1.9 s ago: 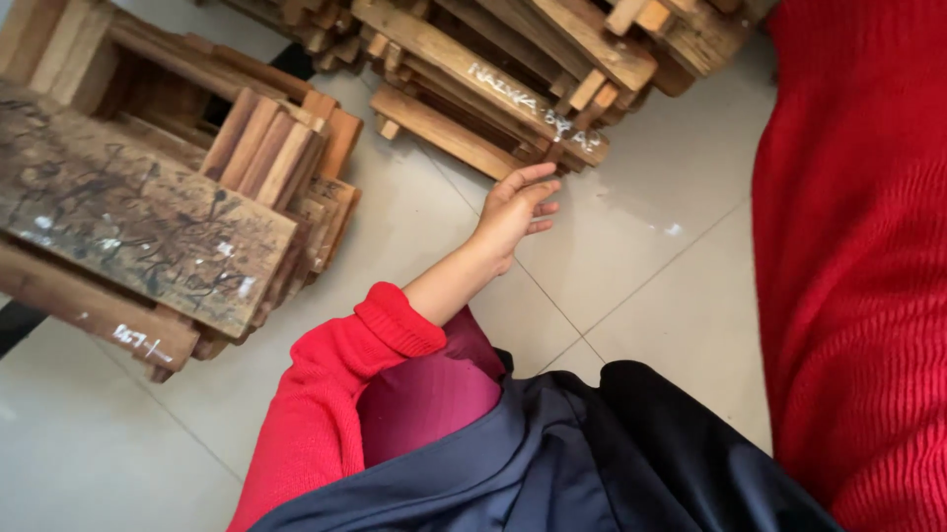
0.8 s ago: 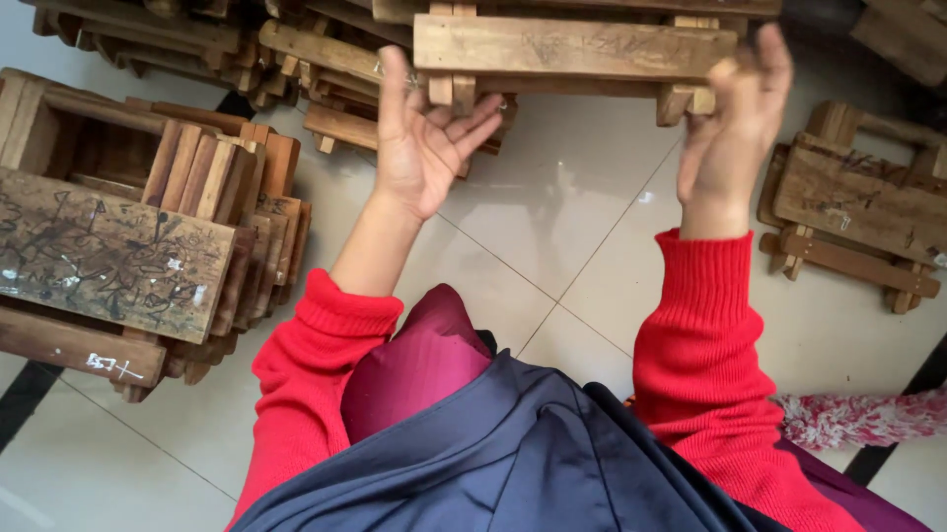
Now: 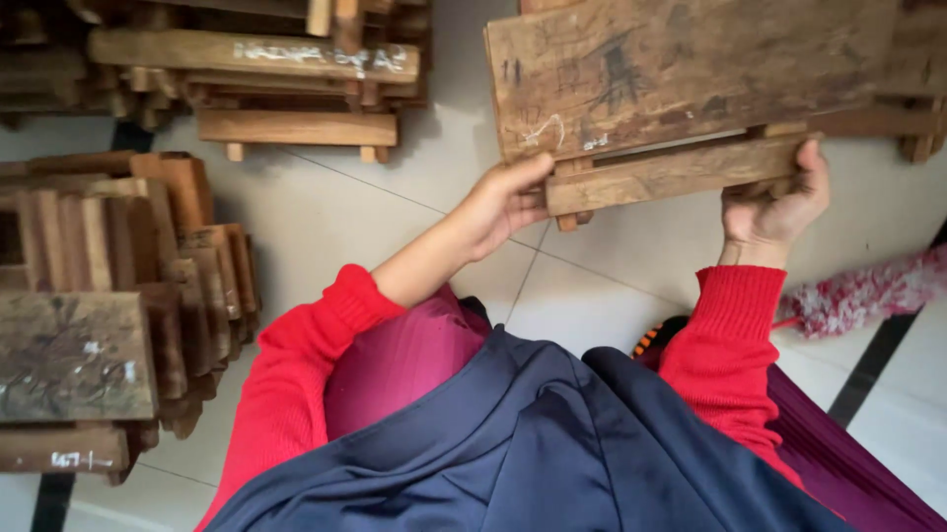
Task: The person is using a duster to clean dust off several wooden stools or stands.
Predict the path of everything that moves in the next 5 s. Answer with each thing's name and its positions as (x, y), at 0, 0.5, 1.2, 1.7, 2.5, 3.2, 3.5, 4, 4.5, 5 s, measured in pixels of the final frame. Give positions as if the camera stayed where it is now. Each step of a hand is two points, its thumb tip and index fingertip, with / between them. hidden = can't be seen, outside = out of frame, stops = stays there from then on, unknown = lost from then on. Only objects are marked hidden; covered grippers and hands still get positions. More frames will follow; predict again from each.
folding wooden stand: (688, 81) (623, 135) (614, 139) (644, 143) (618, 156) (632, 172) (620, 182) stops
pink and white fluffy duster: (861, 296) (861, 296) (861, 296) (861, 296) (875, 180) (611, 253) (765, 200) (775, 204) (717, 196) (655, 205)
left hand: (540, 158)/(568, 157) (492, 156)/(496, 163) (511, 191)/(507, 183) (512, 190)/(504, 177) (523, 217)/(518, 202) (482, 219)/(490, 213) (490, 221)/(494, 213) (518, 232)/(517, 222) stops
right hand: (809, 145)/(794, 123) (708, 182)/(697, 170) (698, 159)/(689, 151) (754, 187)/(809, 201) (843, 196)/(845, 183) (693, 288)/(681, 251) (735, 214)/(742, 192) (745, 216)/(758, 180) (737, 230)/(740, 190) (729, 253)/(720, 205)

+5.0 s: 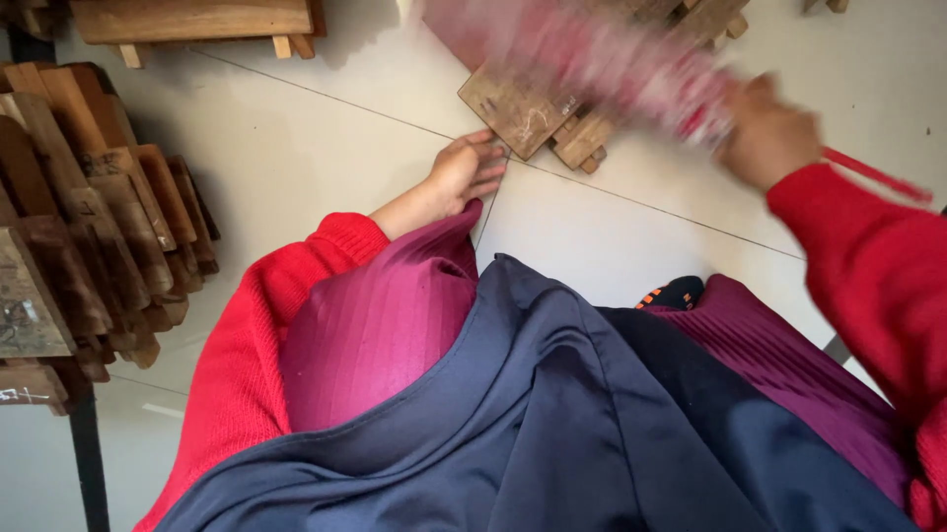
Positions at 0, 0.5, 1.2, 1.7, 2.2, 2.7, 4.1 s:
pink and white fluffy duster: (607, 66) (568, 106) (656, 37) (599, 115) (575, 133) (566, 141) (737, 50)
right hand: (724, 151)/(717, 92) (697, 166)/(690, 109) (706, 117)/(715, 60) (722, 186)/(717, 133) (707, 191)/(695, 141) (691, 190)/(683, 144) (736, 119)/(750, 70)

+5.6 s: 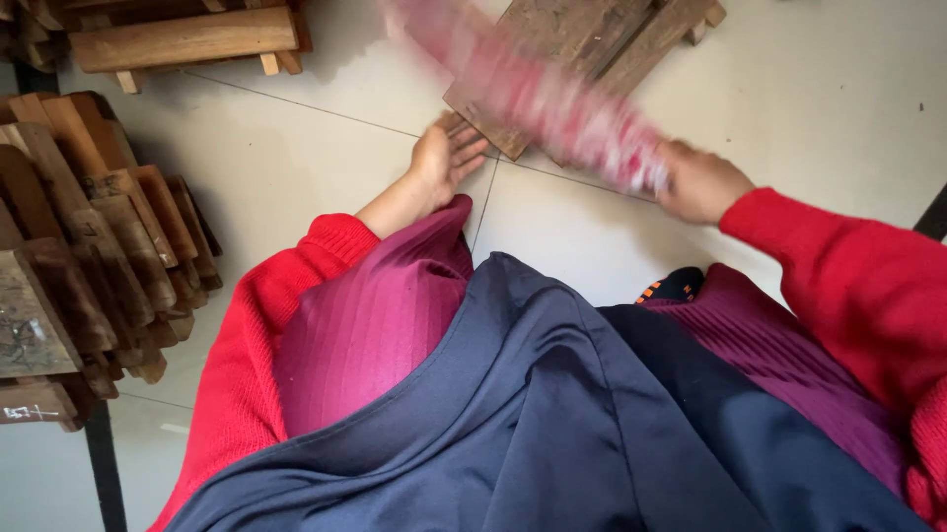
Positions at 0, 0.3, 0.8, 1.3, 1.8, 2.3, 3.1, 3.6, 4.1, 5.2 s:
folding wooden stand: (570, 37) (570, 37) (570, 37) (570, 37) (570, 37) (570, 37) (565, 40) (543, 67) (545, 57) (548, 52)
pink and white fluffy duster: (547, 103) (729, 43) (645, 50) (570, 110) (559, 135) (593, 75) (559, 89) (590, 67) (646, 65) (717, 42)
left hand: (450, 124)/(467, 122) (422, 104)/(461, 112) (403, 101)/(454, 112) (459, 127)/(468, 112) (395, 97)/(445, 104) (462, 121)/(466, 111) (468, 129)/(467, 115) (471, 121)/(470, 113) (465, 122)/(461, 112) (465, 128)/(465, 117)
right hand: (666, 178)/(665, 132) (734, 105)/(756, 56) (727, 123)/(727, 73) (712, 165)/(703, 117) (684, 194)/(680, 153) (672, 167)/(672, 124) (678, 166)/(679, 118) (676, 153)/(690, 108) (670, 139)/(680, 98) (708, 99)/(732, 47)

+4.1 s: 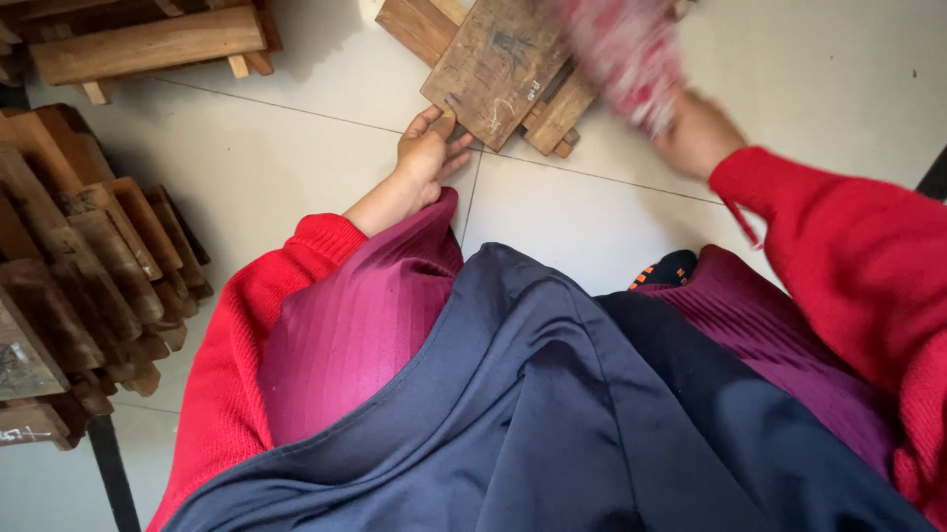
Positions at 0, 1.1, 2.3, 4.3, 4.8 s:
folding wooden stand: (525, 47) (531, 41) (531, 41) (558, 50) (572, 29)
pink and white fluffy duster: (629, 52) (703, 24) (737, 35) (700, 226) (700, 226)
left hand: (450, 117)/(446, 107) (450, 123)/(450, 111) (452, 124)/(453, 109) (430, 119)/(424, 114) (444, 113)/(444, 97)
right hand: (660, 126)/(668, 82) (697, 82)/(720, 27) (730, 80)/(733, 72) unknown

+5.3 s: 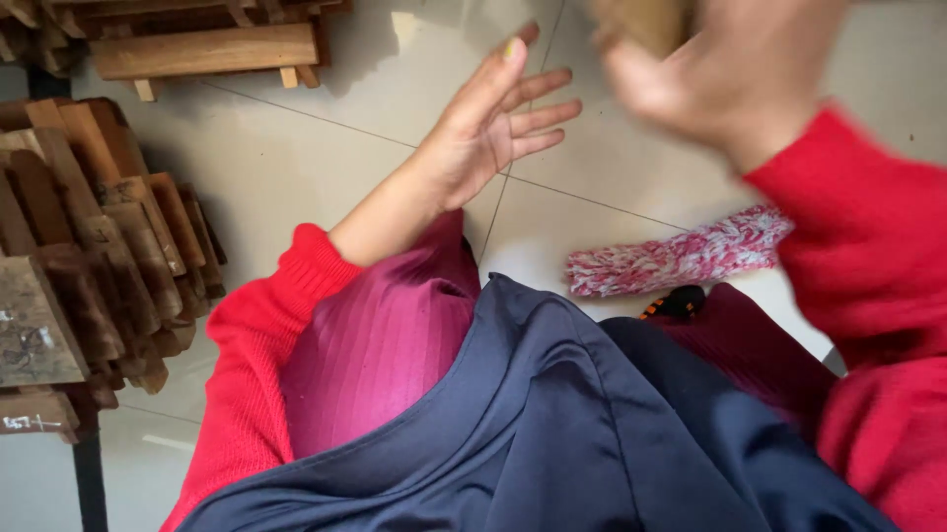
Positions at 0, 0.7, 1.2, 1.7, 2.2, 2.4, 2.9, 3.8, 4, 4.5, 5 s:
folding wooden stand: (644, 21) (584, 100) (563, 94) (565, 104) (545, 124) (538, 131) (543, 136) stops
pink and white fluffy duster: (710, 253) (710, 253) (723, 270) (729, 212) (738, 129) (743, 85) (738, 78) (501, 136) (667, 74) (579, 92) (524, 140)
left hand: (502, 53)/(534, 31) (469, 129)/(490, 114) (473, 103)/(478, 100) (483, 109)/(481, 129) (480, 128)/(468, 150) (448, 120)/(453, 123) (450, 123)/(459, 121) (459, 150)/(464, 142) (455, 142)/(460, 142) (432, 133)/(451, 140) (463, 146)/(462, 140)
right hand: (626, 59)/(648, 24) (790, 229)/(812, 162) (825, 261)/(816, 220) unknown

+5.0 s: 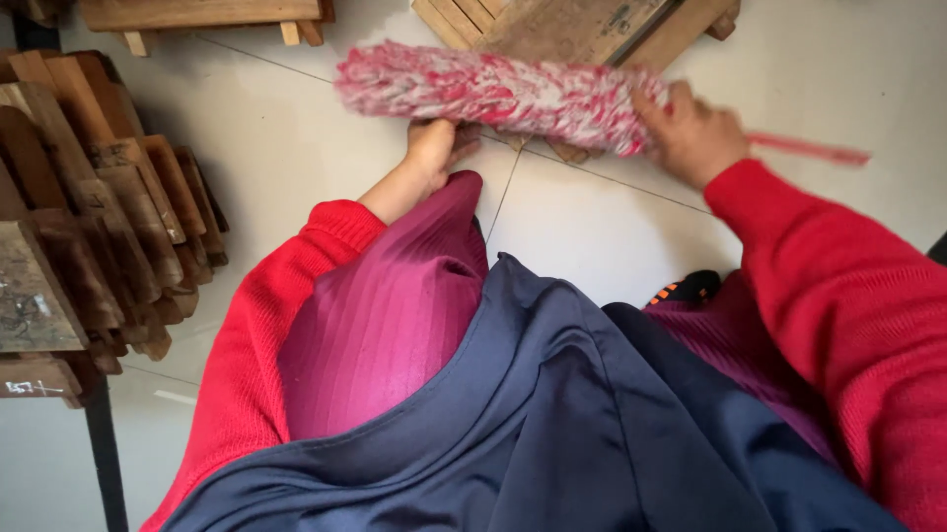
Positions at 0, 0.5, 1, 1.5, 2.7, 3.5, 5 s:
pink and white fluffy duster: (525, 99) (514, 70) (650, 33) (718, 21) (727, 32) (657, 42) (490, 93)
right hand: (655, 141)/(655, 80) (638, 135)/(640, 89) (660, 106)/(684, 47) (706, 69)/(739, 21) (705, 73)/(724, 32) (668, 106)/(679, 68) (626, 167)/(617, 113)

